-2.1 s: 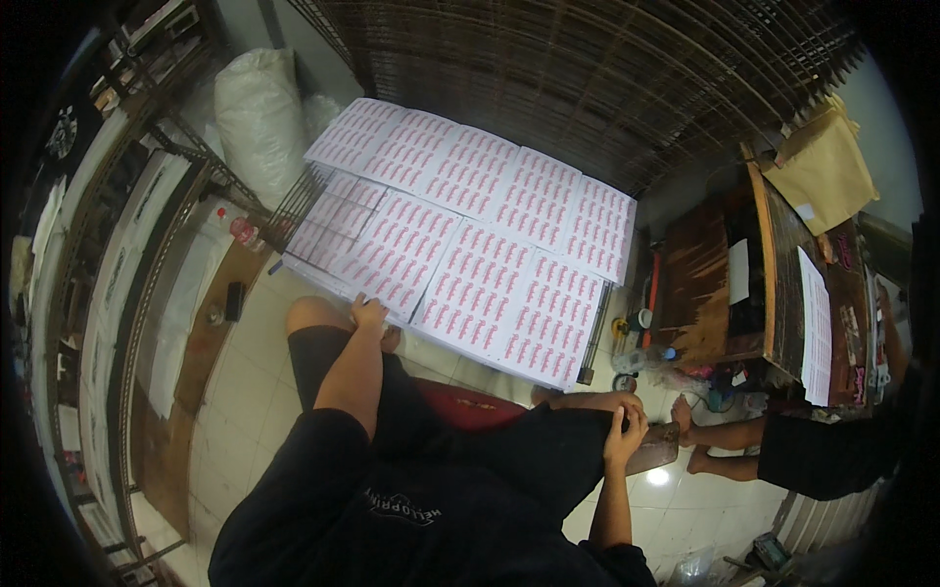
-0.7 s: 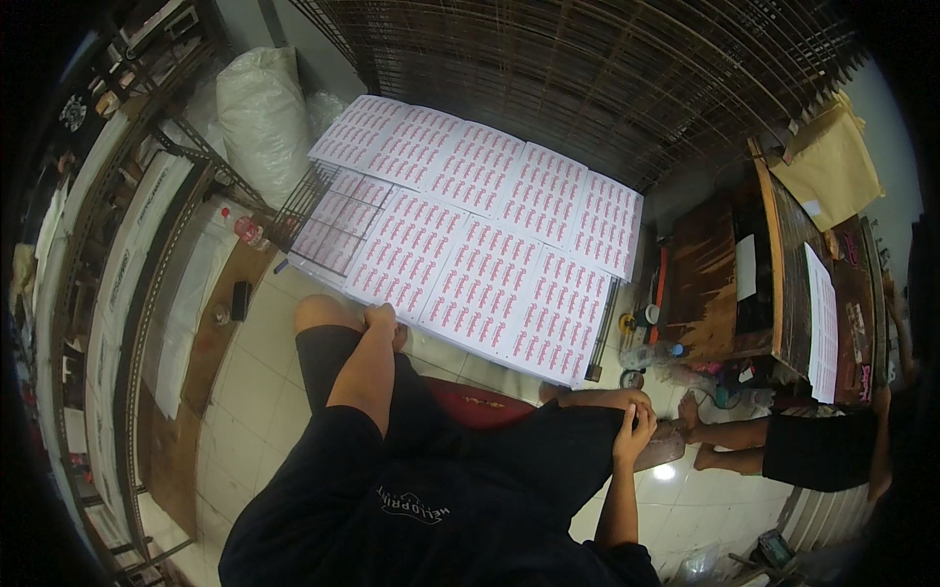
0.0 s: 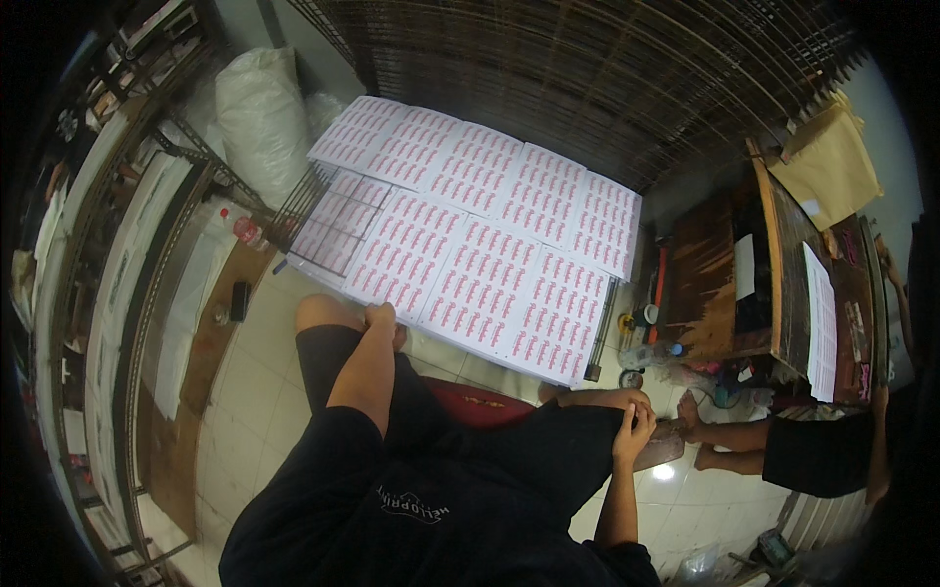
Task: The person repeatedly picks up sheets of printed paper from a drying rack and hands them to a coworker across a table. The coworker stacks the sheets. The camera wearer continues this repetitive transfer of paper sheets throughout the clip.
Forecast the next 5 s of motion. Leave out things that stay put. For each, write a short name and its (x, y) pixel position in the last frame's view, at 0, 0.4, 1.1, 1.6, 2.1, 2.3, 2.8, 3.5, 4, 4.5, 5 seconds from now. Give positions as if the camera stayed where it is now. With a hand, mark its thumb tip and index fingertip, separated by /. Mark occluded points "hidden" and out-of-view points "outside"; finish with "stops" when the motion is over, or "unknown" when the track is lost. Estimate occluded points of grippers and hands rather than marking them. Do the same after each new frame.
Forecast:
white sheet with red print: hidden hidden hidden (886, 326) (829, 328) (825, 318) (785, 274) (540, 185) (326, 218) (336, 226) (339, 228)
left hand: (387, 305)/(381, 303) (392, 291)/(378, 289) (456, 337)/(453, 335) (444, 333)/(442, 330) (442, 335)/(439, 331) (444, 337)/(441, 333) (498, 360)/(498, 337) (466, 290)/(455, 266) (310, 272)/(299, 264) (319, 273)/(308, 267) (318, 274)/(310, 268)
right hand: (631, 407)/(634, 401) (620, 407)/(630, 401) (619, 407)/(630, 400) (822, 408)/(815, 396) (845, 408)/(821, 383) (833, 356)/(819, 349) (753, 351)/(764, 343) (526, 372)/(556, 334) (638, 414)/(648, 408) stops

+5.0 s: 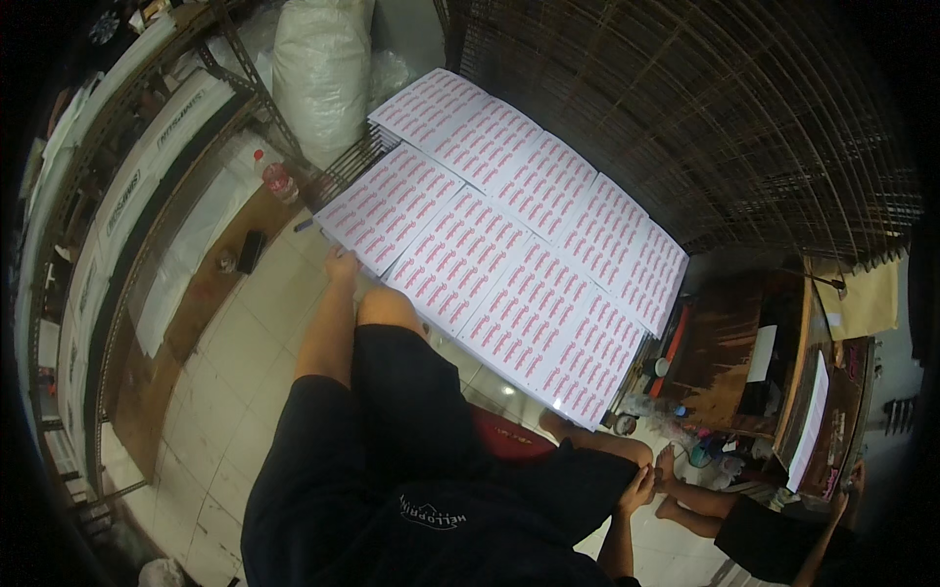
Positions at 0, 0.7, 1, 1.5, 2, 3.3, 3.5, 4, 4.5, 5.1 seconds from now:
white sheet with red print: (868, 460) (868, 460) (868, 460) (868, 460) (868, 460) (868, 460) (868, 460) (832, 448) (807, 391) (678, 280)
hinged wire drying rack shelf: (632, 117) (632, 117) (632, 117) (632, 117) (633, 96) (523, 233) stops
left hand: (353, 251)/(343, 241) (354, 253)/(346, 245) (354, 254)/(345, 246) (344, 256)/(334, 248) (448, 322)/(445, 295) (450, 343)/(453, 323) (454, 338)/(456, 321) (450, 343)/(451, 323) (406, 409)/(407, 370) (410, 402)/(408, 366)

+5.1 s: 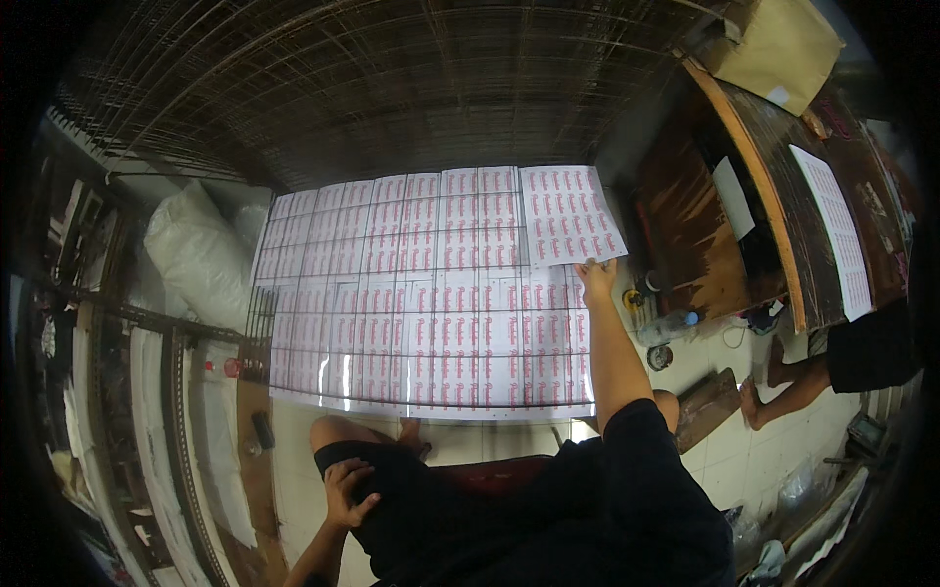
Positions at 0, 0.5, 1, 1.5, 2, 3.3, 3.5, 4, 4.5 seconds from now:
left hand: (383, 499)/(370, 471) (383, 494)/(370, 467) (384, 494)/(371, 466) (383, 490)/(374, 465) (392, 490)/(379, 465) (509, 450)/(506, 437) (509, 448)/(503, 434) (422, 466)/(404, 444) (429, 457)/(412, 433)
right hand: (588, 258)/(603, 247) (583, 260)/(597, 252) (585, 261)/(599, 258) (595, 297)/(588, 296) (575, 399)/(582, 385) (588, 373)/(588, 369) (551, 371)/(552, 364) (428, 399)/(426, 387) (390, 417)/(384, 404)

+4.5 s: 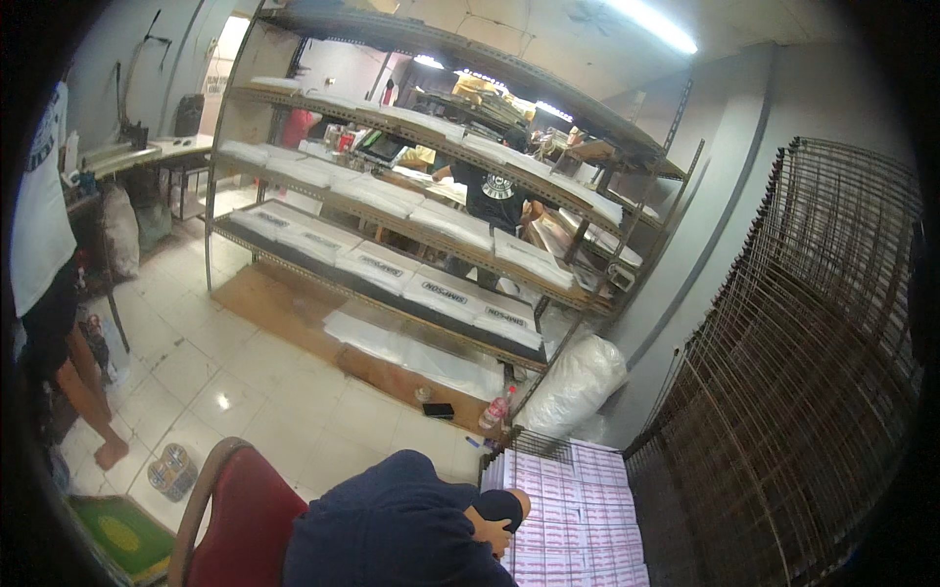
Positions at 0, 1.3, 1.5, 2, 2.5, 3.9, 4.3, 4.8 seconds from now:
left hand: (480, 567)/(493, 556) (524, 575)/(538, 564) (528, 577)/(541, 566) outside outside stops
right hand: (555, 549)/(560, 545) (580, 492)/(585, 488) (585, 491)/(590, 487) outside unknown

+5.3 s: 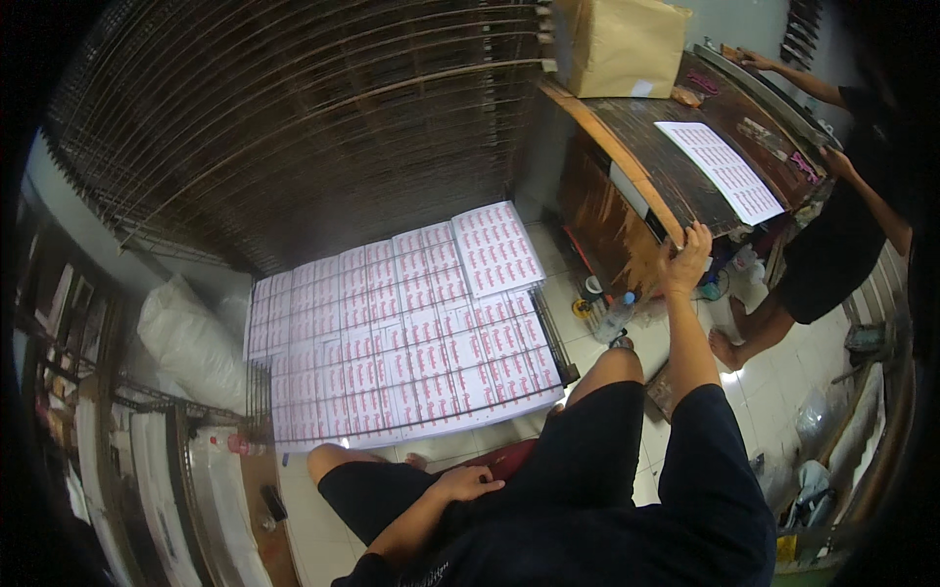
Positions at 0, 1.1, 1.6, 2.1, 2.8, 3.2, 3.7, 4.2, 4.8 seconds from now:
white sheet with red print: hidden (799, 115) (799, 115) (799, 115) (734, 193) (548, 281) (465, 287) (412, 261) (424, 262)
left hand: (503, 484)/(488, 483) (500, 485)/(487, 481) (501, 482)/(488, 477) (501, 479)/(489, 473) (501, 471)/(494, 459) (531, 391)/(506, 343) (466, 368)/(456, 351) (409, 312)/(401, 306) (422, 313)/(413, 307)
right hand: (670, 241)/(689, 226) (654, 243)/(685, 229) (665, 249)/(688, 227) (799, 230)/(773, 232) (739, 228)/(736, 216) (604, 341)/(607, 320) (559, 415)/(579, 361) (606, 426)/(614, 403) (605, 424)/(610, 404)

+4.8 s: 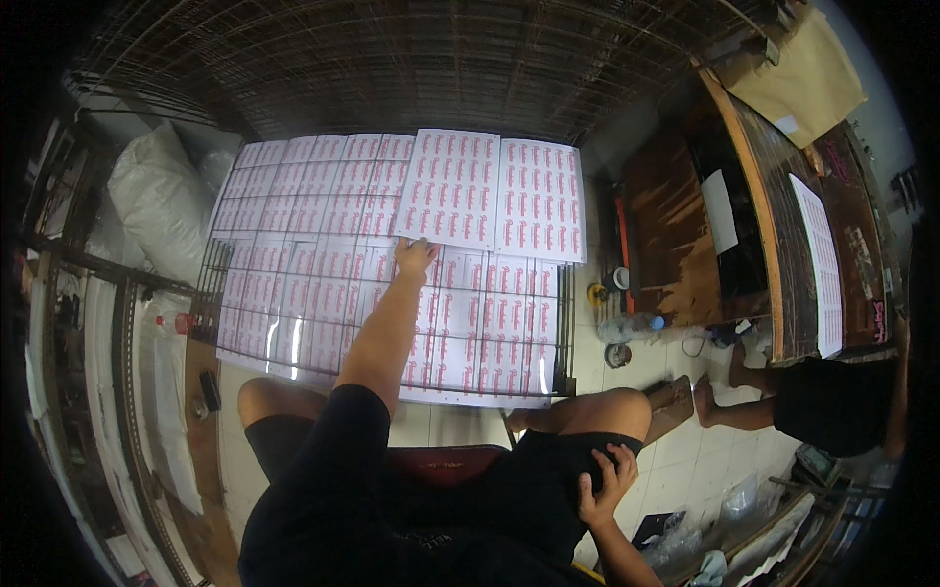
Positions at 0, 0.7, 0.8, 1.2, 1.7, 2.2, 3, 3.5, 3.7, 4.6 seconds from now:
left hand: (425, 241)/(417, 228) (428, 242)/(415, 232) (428, 243)/(416, 233) (429, 243)/(416, 234) (428, 243)/(417, 236) (429, 244)/(416, 234) (425, 242)/(419, 236) (427, 330)/(425, 328) (413, 374)/(412, 372) (481, 440)/(482, 415)

